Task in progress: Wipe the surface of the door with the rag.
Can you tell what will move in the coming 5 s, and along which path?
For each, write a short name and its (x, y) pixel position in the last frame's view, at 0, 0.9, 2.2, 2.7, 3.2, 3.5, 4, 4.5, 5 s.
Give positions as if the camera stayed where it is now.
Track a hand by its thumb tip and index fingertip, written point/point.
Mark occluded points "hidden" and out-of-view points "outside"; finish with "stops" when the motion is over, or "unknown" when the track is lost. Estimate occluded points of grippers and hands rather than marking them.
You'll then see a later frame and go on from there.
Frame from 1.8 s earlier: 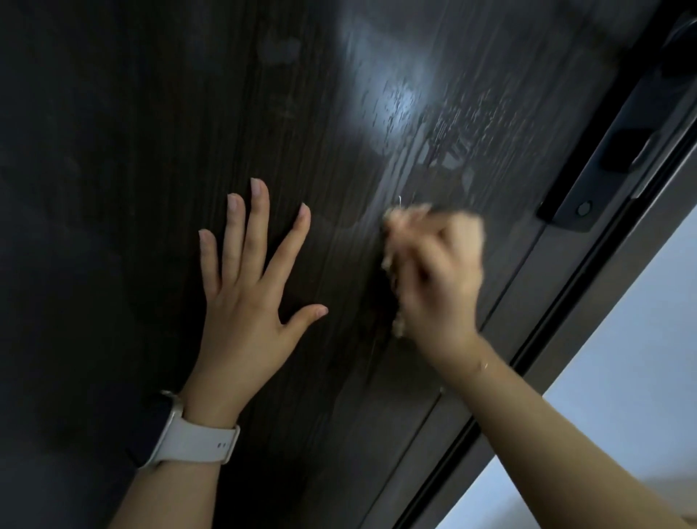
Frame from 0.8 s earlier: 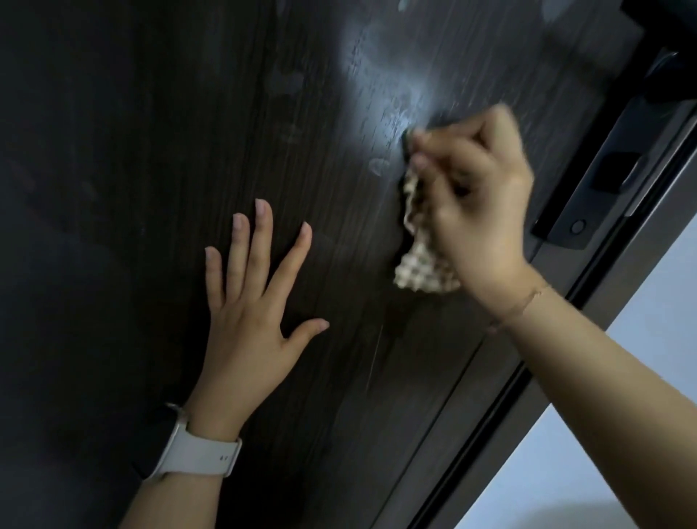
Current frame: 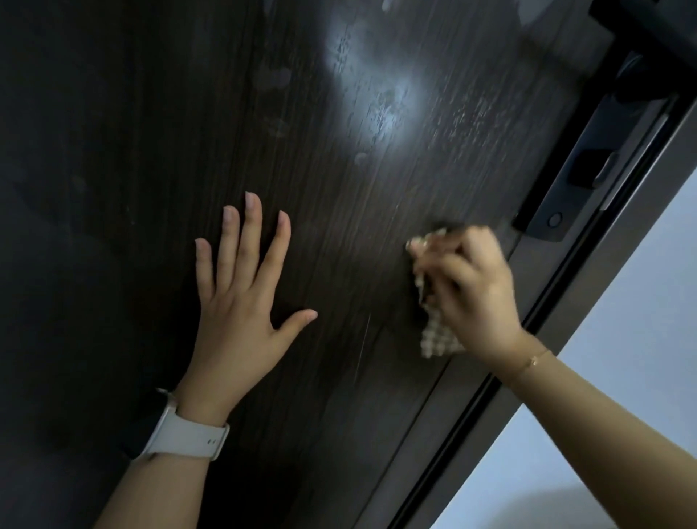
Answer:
beige checkered rag: (433, 311) (358, 359) (355, 327) (417, 369) (480, 313) (441, 388) (443, 377) (568, 278) (578, 229)
left hand: (314, 305)/(279, 207) (287, 378)/(276, 308) (281, 383)/(278, 309) (307, 372)/(287, 302) (354, 349)/(347, 279) (352, 350)/(345, 279) (349, 355)/(349, 284) (694, 139)/outside outside/(637, 82)
right hand: (426, 251)/(423, 248) (384, 306)/(384, 290) (372, 312)/(373, 294) (435, 334)/(437, 320) (498, 262)/(497, 256) (441, 344)/(433, 329) (443, 332)/(431, 315) (583, 221)/(578, 217) (590, 198)/(608, 157)

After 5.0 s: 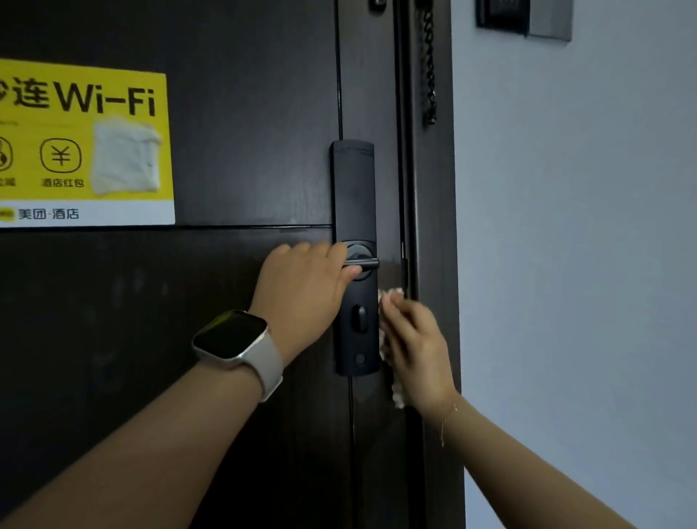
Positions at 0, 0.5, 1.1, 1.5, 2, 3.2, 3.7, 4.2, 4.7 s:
beige checkered rag: (389, 354) (390, 205) (399, 299) (389, 203) (399, 313) (360, 427) (329, 438) (329, 406) (339, 409)
left hand: (357, 265)/(334, 274) (358, 256)/(344, 253) (356, 227)/(349, 239) (360, 214)/(365, 155) (380, 220)/(379, 189) (306, 421)/(302, 349) (289, 440)/(278, 365) stops
right hand: (388, 328)/(385, 296) (388, 161)/(384, 160) (394, 265)/(381, 244) (386, 170)/(378, 152) (393, 290)/(380, 265) (373, 390)/(375, 371) (345, 394)/(349, 375) (340, 376)/(327, 351) (352, 407)/(331, 388)

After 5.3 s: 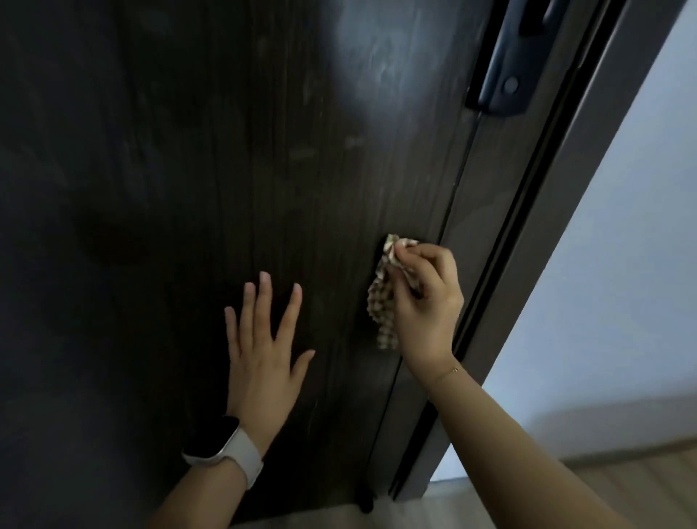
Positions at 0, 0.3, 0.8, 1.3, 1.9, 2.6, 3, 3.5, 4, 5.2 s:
beige checkered rag: (383, 294) (334, 402) (303, 444) (295, 455) (294, 440) (292, 484) (282, 464) (277, 447) (351, 407) (375, 420)
left hand: (306, 352)/(291, 283) (284, 361)/(279, 300) (293, 380)/(289, 323) (295, 379)/(288, 323) (297, 379)/(288, 325) (298, 378)/(287, 325) (298, 379)/(287, 319) (298, 380)/(285, 321) (300, 380)/(286, 323) (291, 380)/(287, 319)
right hand: (399, 267)/(399, 249) (346, 380)/(342, 370) (325, 417)/(323, 410) (317, 429)/(316, 426) (309, 427)/(307, 423) (316, 465)/(317, 464) (313, 435)/(310, 437) (294, 434)/(304, 433) (357, 398)/(359, 397) (358, 395)/(348, 384)

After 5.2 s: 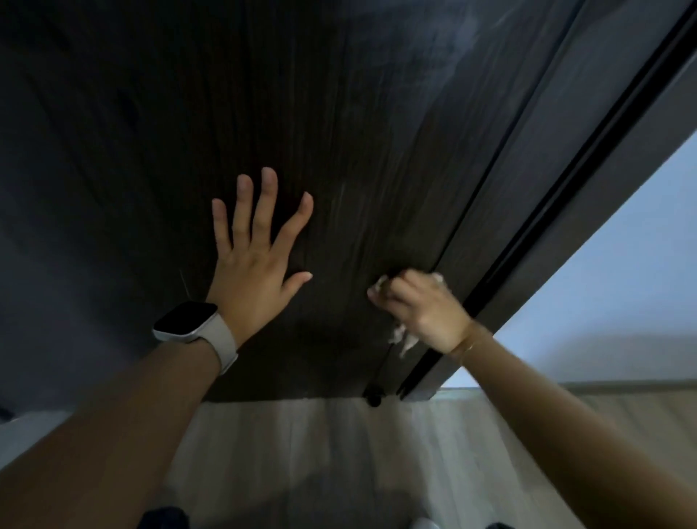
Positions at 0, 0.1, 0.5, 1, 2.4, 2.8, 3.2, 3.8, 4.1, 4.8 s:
beige checkered rag: (401, 322) (429, 282) (428, 303) (485, 233) (514, 254) (566, 119) (515, 209) (453, 212) (414, 178) (218, 307)
left hand: (306, 268)/(302, 183) (304, 268)/(302, 183) (304, 269)/(300, 186) (345, 250)/(359, 172) (364, 236)/(376, 144) (363, 238)/(376, 146) (333, 250)/(358, 161) (301, 233)/(300, 133) (290, 229)/(291, 133) (163, 317)/(128, 258)
right hand: (384, 293)/(372, 281) (414, 234)/(402, 218) (406, 282)/(396, 274) (503, 181)/(493, 181) (493, 202)/(485, 193) (615, 29)/outside (524, 130)/(513, 107) (435, 128)/(419, 115) (411, 97)/(398, 80) (234, 264)/(238, 264)

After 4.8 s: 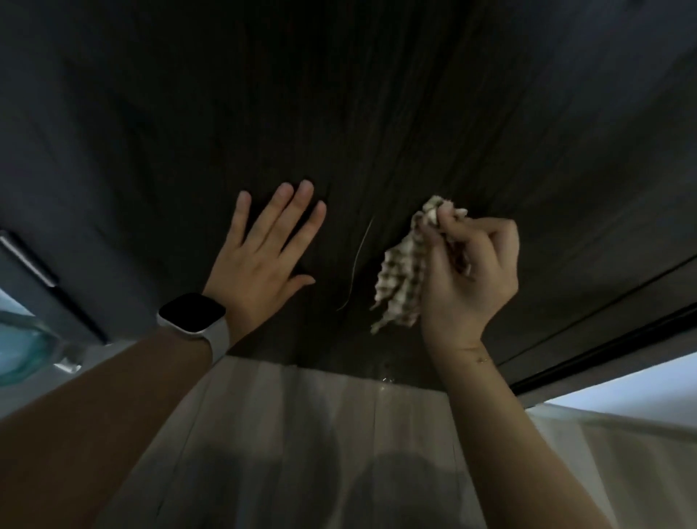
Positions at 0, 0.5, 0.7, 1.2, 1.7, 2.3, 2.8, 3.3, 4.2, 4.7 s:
beige checkered rag: (405, 270) (345, 262) (347, 315) (354, 343) (349, 364) (315, 313) (354, 331) (350, 327) (357, 306) (365, 306)
left hand: (305, 270)/(317, 193) (307, 263)/(318, 199) (299, 258)/(313, 201) (300, 268)/(313, 207) (344, 360)/(341, 354) (315, 295)/(303, 300) (350, 313)/(335, 315) (343, 309)/(333, 309) (349, 285)/(338, 284) (354, 286)/(344, 285)
right hand: (436, 222)/(444, 223) (380, 220)/(379, 226) (363, 273)/(362, 289) (366, 296)/(366, 301) (384, 350)/(382, 351) (440, 323)/(408, 291) (433, 310)/(400, 285) stops

